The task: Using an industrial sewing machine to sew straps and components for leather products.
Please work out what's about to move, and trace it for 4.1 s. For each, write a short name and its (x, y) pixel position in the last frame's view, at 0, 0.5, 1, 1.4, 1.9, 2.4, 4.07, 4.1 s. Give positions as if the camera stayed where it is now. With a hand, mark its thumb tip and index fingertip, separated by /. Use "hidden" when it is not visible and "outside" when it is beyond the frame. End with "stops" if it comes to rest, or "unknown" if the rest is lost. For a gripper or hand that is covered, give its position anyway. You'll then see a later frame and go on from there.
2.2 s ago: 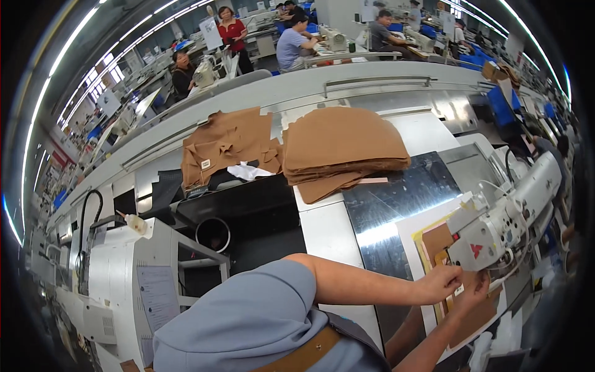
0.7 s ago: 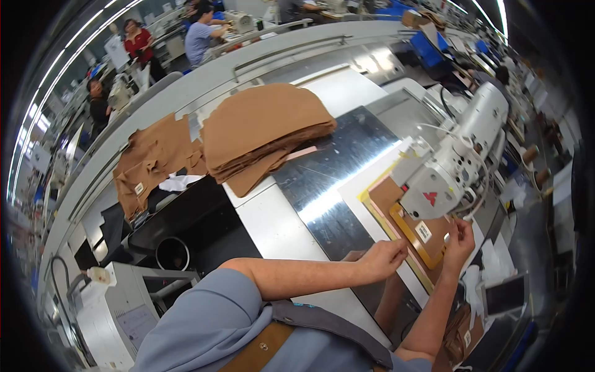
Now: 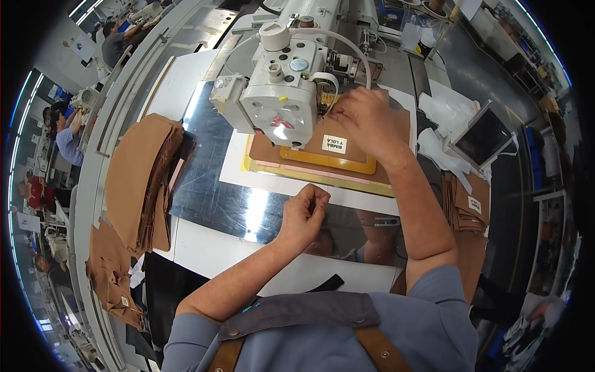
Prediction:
left hand: (325, 197)/(322, 201) (322, 199)/(319, 203) (325, 201)/(323, 202) (325, 198)/(323, 200) (333, 182)/(323, 149) (343, 157)/(315, 120) (349, 159)/(317, 120) (348, 159)/(316, 121)
right hand: (335, 118)/(338, 115) (335, 112)/(334, 107) (335, 109)/(335, 104) (331, 111)/(329, 103) (334, 110)/(328, 103) (332, 110)/(324, 101) stops

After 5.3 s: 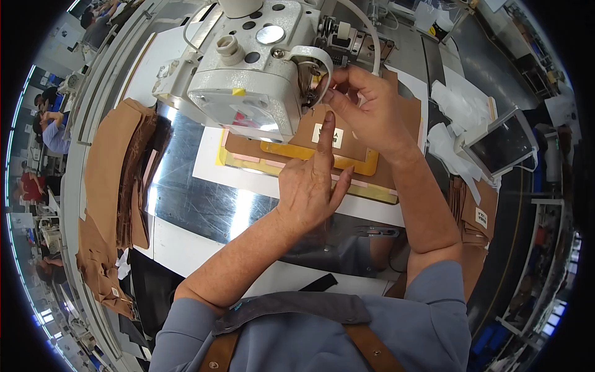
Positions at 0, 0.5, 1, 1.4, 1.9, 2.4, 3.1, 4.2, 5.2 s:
thin brown sewing thread: (324, 97) (324, 98) (320, 95) (318, 95) (330, 97) (323, 102) (330, 120) (319, 102) (320, 102)
left hand: (345, 168)/(316, 113) (338, 159)/(307, 110) (337, 156)/(306, 111) (336, 156)/(308, 109) (333, 159)/(313, 111) (328, 162)/(318, 125) (330, 130)/(327, 120) (315, 107)/(315, 114) (318, 104)/(319, 108)
right hand: (324, 95)/(325, 90) (331, 94)/(323, 78) (326, 94)/(318, 85) (323, 96)/(317, 84) (331, 95)/(332, 88) (327, 105)/(327, 94) (337, 116)/(341, 109) (325, 93)/(325, 85) (325, 92)/(330, 84)

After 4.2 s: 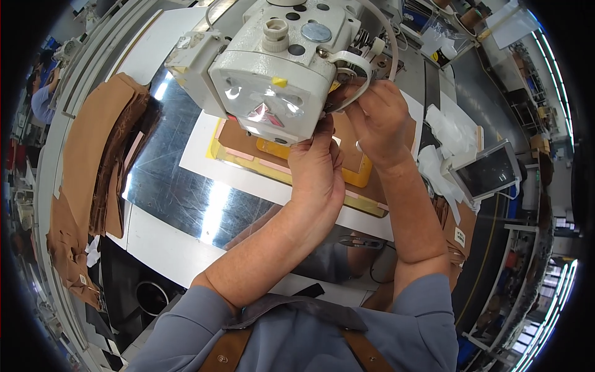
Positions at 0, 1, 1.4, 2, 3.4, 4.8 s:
thin brown sewing thread: (331, 110) (330, 109) (329, 108) (329, 107) (327, 109) (316, 168)
left hand: (326, 114)/(324, 120) (327, 111)/(325, 115) (325, 108)/(328, 116) (321, 102)/(328, 136) (322, 107)/(333, 130) (305, 206)/(294, 224)
right hand: (338, 102)/(341, 94) (338, 100)/(347, 94) (336, 102)/(346, 95) (334, 102)/(343, 99) (336, 103)/(343, 96) (332, 137)/(339, 134)

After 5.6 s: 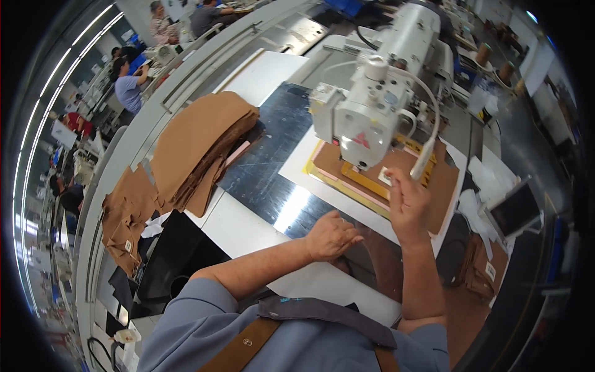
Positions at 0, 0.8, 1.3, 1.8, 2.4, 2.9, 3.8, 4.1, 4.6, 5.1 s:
thin brown sewing thread: (374, 200) (382, 208) (382, 178) (388, 158) (388, 148) (385, 147) (383, 144) (385, 149) (369, 160) (366, 167)
left hand: (359, 242)/(349, 242) (364, 225)/(362, 224) (372, 213)/(377, 206) (390, 149)/(389, 147) (390, 138)/(393, 134) (394, 136)/(391, 135) (388, 131)/(389, 134) (389, 135)/(392, 135) (350, 169)/(361, 167) (314, 190)/(321, 187)
right hand: (391, 181)/(388, 174) (393, 210)/(387, 203) (383, 172)/(376, 170) (383, 163)/(378, 163) (381, 151)/(377, 154) (375, 150)/(371, 152) (375, 146)/(368, 150) (373, 153)/(368, 158) (356, 157)/(351, 163) (362, 165)/(360, 170)

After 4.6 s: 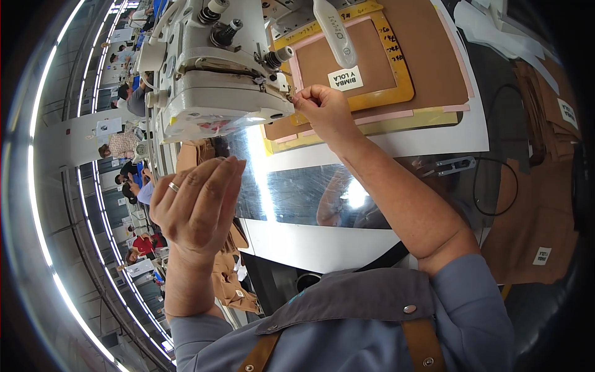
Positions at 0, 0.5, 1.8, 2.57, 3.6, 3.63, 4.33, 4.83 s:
metal thread snips: (451, 166) (451, 166) (448, 164) (376, 214) (385, 126) (385, 128) (385, 132) (410, 131)
thin brown sewing thread: (286, 100) (298, 107) (353, 202) (353, 190) (302, 117) (302, 116) (299, 118) (300, 124)
left hand: (239, 164)/(234, 160) (257, 193)/(252, 192) (349, 210)/(348, 208) (348, 197)/(350, 190) (302, 121)/(299, 121) (302, 119)/(298, 119) (299, 124)/(296, 122) (303, 129)/(302, 130)
right hand: (292, 99)/(296, 107) (303, 100)/(308, 105) (451, 162)/(452, 154) (374, 202)/(373, 188) (385, 133)/(386, 115) (386, 134)/(386, 116) (388, 144)/(384, 122) (345, 139)/(337, 117)

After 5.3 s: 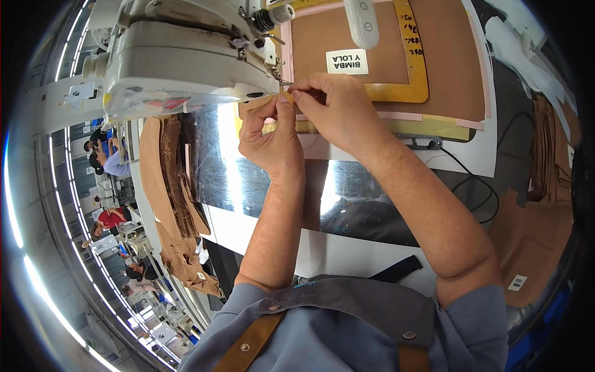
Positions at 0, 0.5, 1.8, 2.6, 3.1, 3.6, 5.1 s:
left hand: (284, 99)/(282, 100) (275, 100)/(276, 104) (271, 96)/(281, 110) (276, 92)/(282, 107) (276, 94)/(287, 107) (276, 96)/(290, 103) (275, 90)/(288, 102)
right hand: (296, 94)/(296, 93) (293, 100)/(287, 96) (301, 91)/(294, 88) (300, 92)/(294, 88) (299, 92)/(295, 87) (300, 95)/(295, 90) (291, 87)/(287, 80)

